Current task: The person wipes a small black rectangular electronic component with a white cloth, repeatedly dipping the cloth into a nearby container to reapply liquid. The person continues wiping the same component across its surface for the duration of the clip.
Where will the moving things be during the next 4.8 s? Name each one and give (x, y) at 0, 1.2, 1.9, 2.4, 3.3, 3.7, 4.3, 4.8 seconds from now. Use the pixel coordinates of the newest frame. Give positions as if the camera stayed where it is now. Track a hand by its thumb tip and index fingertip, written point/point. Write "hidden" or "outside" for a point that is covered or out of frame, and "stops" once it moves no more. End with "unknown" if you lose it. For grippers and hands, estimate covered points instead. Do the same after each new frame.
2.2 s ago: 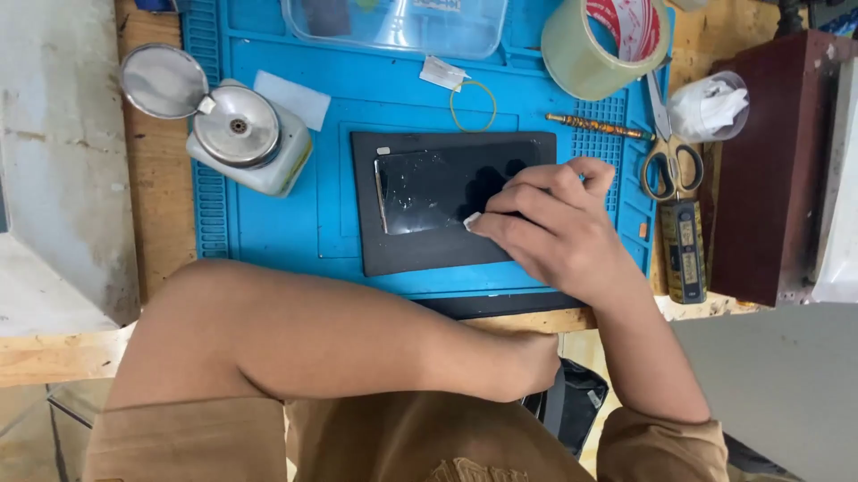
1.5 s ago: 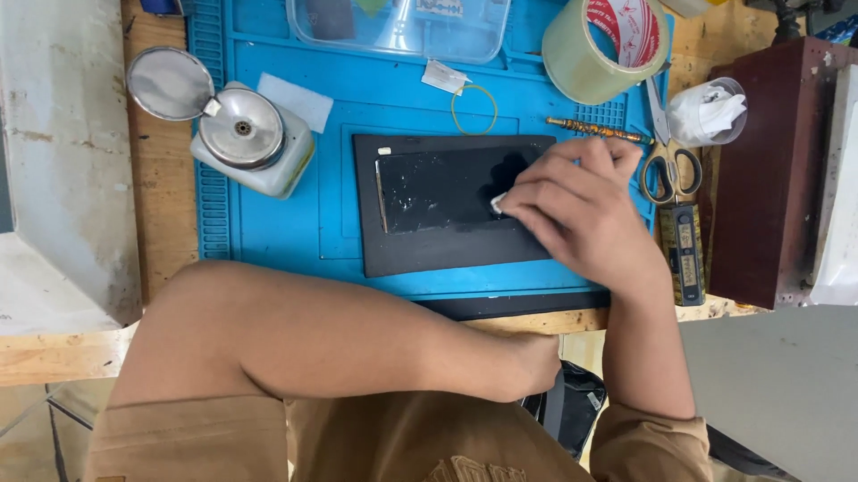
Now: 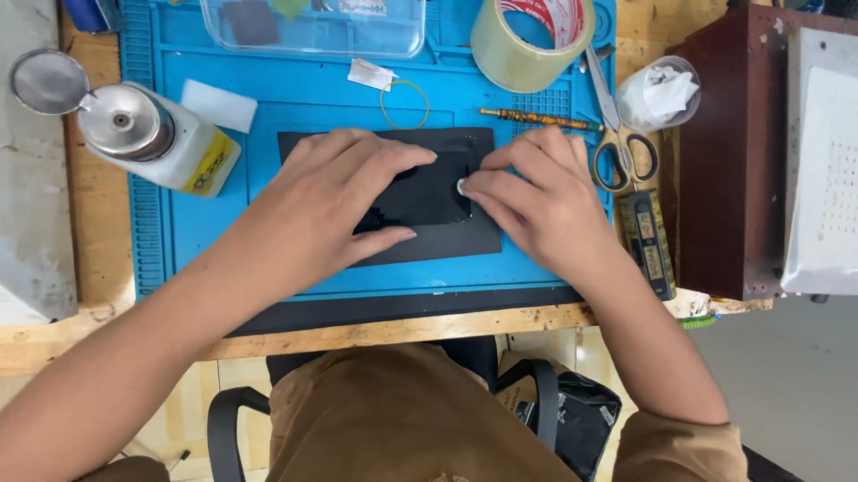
small white cloth wad: (463, 186) (430, 197) (428, 196) (423, 194) (423, 202) (430, 202) (419, 199) (420, 202)
black rectangular phone screen: (399, 194) (375, 180) stops
left hand: (408, 236)/(425, 155) (376, 216)/(394, 141) (376, 218)/(391, 139) (376, 221)/(391, 143) (376, 221)/(387, 144) (378, 222)/(390, 145) stops
right hand: (468, 180)/(469, 180) (431, 201)/(427, 199) (429, 202)/(426, 196) (428, 201)/(426, 198) (431, 212)/(424, 207) (434, 214)/(427, 209) (427, 208)/(423, 202) (426, 205)/(421, 203)

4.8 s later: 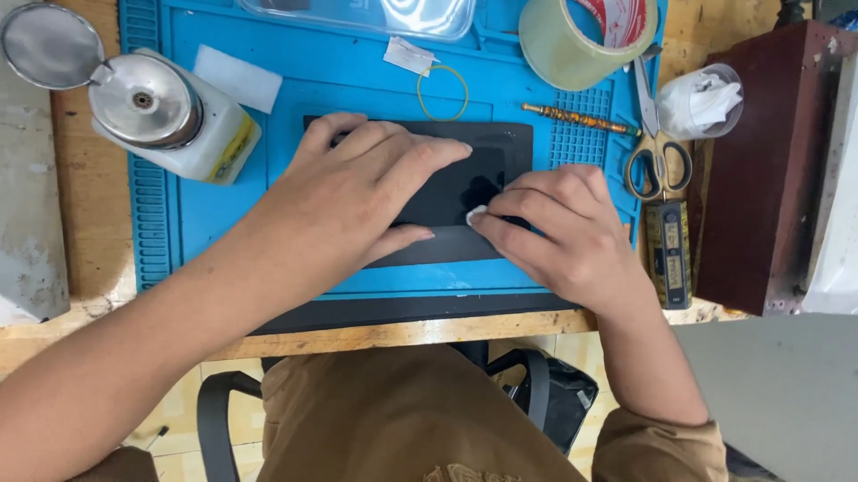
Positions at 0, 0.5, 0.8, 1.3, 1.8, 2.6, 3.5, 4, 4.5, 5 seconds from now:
small white cloth wad: (476, 214) (502, 207) (495, 209) (490, 209) (494, 209) (509, 207) (511, 201) (514, 205) stops
black rectangular phone screen: (422, 191) (428, 183) (431, 183) (429, 181) (431, 184) (433, 179) (437, 182) (435, 181) (432, 183) (438, 188)
right hand: (483, 218)/(476, 215) (501, 216)/(499, 212) (508, 223)/(497, 216) (504, 225)/(494, 215) (507, 227)/(497, 217) (514, 221)/(511, 211) (514, 218)/(514, 206) (517, 216)/(517, 205) (516, 219)/(515, 204) (517, 216)/(522, 207)

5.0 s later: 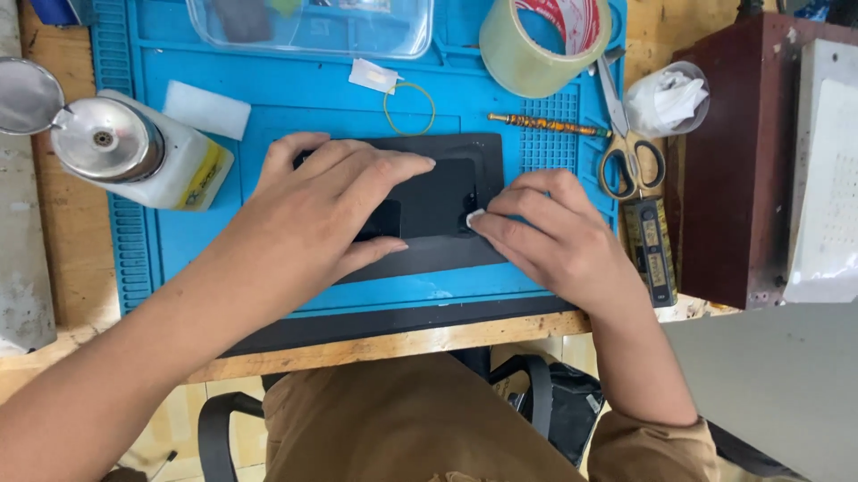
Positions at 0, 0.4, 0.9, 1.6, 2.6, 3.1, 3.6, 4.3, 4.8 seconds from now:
small white cloth wad: (475, 217) (480, 210) (480, 200) (469, 205) (465, 194) (461, 218) stops
right hand: (476, 223)/(478, 214) (480, 219)/(482, 213) (486, 204)/(488, 204) (473, 213)/(471, 211) (468, 201)/(464, 198) (468, 227)/(457, 222) (463, 227)/(454, 218) (470, 231)/(460, 219) (466, 235)/(456, 223)

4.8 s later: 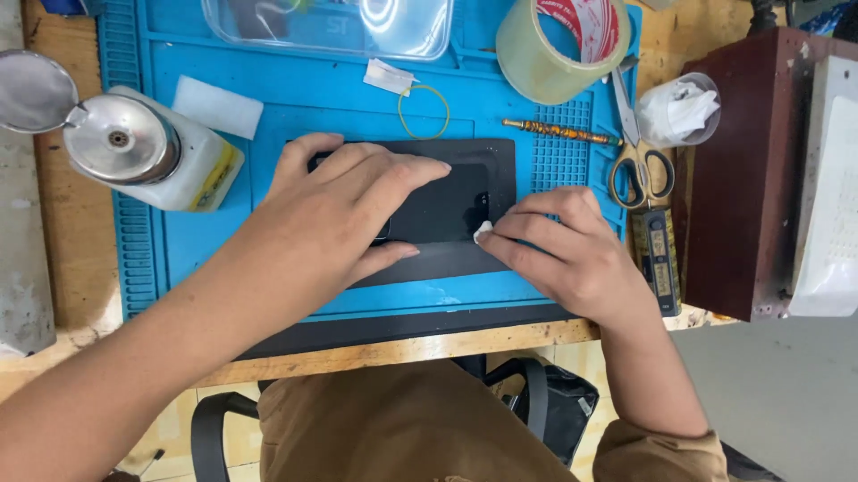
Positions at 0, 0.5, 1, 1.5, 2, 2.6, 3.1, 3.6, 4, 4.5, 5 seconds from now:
small white cloth wad: (481, 232) (483, 232) (484, 231) (488, 231) (482, 236) (520, 218) (483, 230) (473, 233) (475, 230) (482, 219) (480, 221)
black rectangular phone screen: (408, 206) (409, 209) (406, 207) (412, 207) (408, 214) (424, 202) (409, 217) (400, 216) (400, 214) (405, 205) (405, 203)
left hand: (406, 252)/(434, 170) (404, 252)/(432, 170) (401, 249)/(429, 171) (408, 250)/(438, 168) (406, 253)/(435, 171) (415, 247)/(451, 168) (407, 253)/(437, 185) (400, 250)/(429, 181) (404, 248)/(429, 179) stops
right hand: (487, 249)/(478, 236) (487, 247)/(479, 238) (488, 244)/(482, 236) (488, 246)/(484, 236) (482, 245)/(482, 239) (528, 226)/(525, 221) (492, 244)/(479, 242) (481, 240)/(473, 235) (483, 242)/(475, 235) stops

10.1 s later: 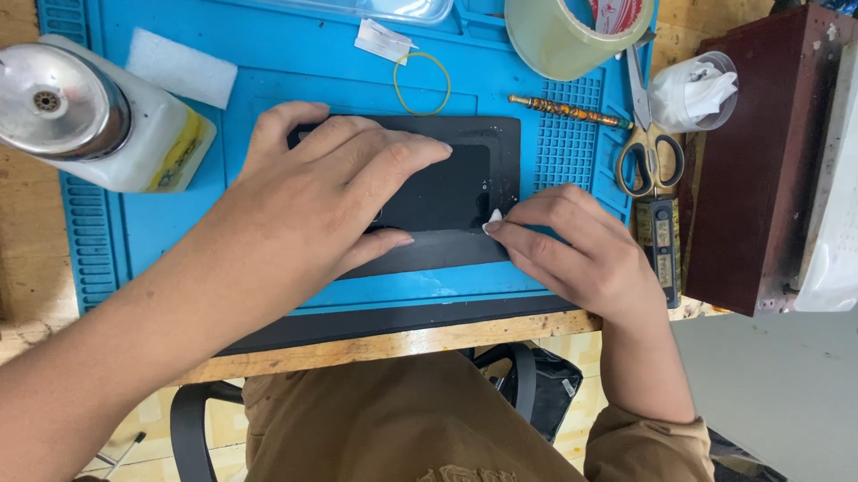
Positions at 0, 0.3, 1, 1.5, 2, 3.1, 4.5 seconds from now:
small white cloth wad: (493, 218) (488, 217) (489, 215) (501, 215) (519, 213) (488, 181) (479, 223)
black rectangular phone screen: (401, 191) (401, 190) (403, 191) (403, 191) (425, 189) (411, 156) (408, 198)
left hand: (396, 237)/(431, 157) (394, 237)/(432, 156) (396, 237)/(434, 156) (398, 234)/(433, 156) (416, 222)/(453, 150) (412, 194)/(432, 131) (389, 227)/(434, 170)
right hand: (501, 245)/(493, 226) (499, 241)/(490, 228) (500, 237)/(490, 223) (510, 241)/(501, 224) (529, 218)/(533, 211) (491, 197)/(490, 184) (493, 227)/(483, 227)

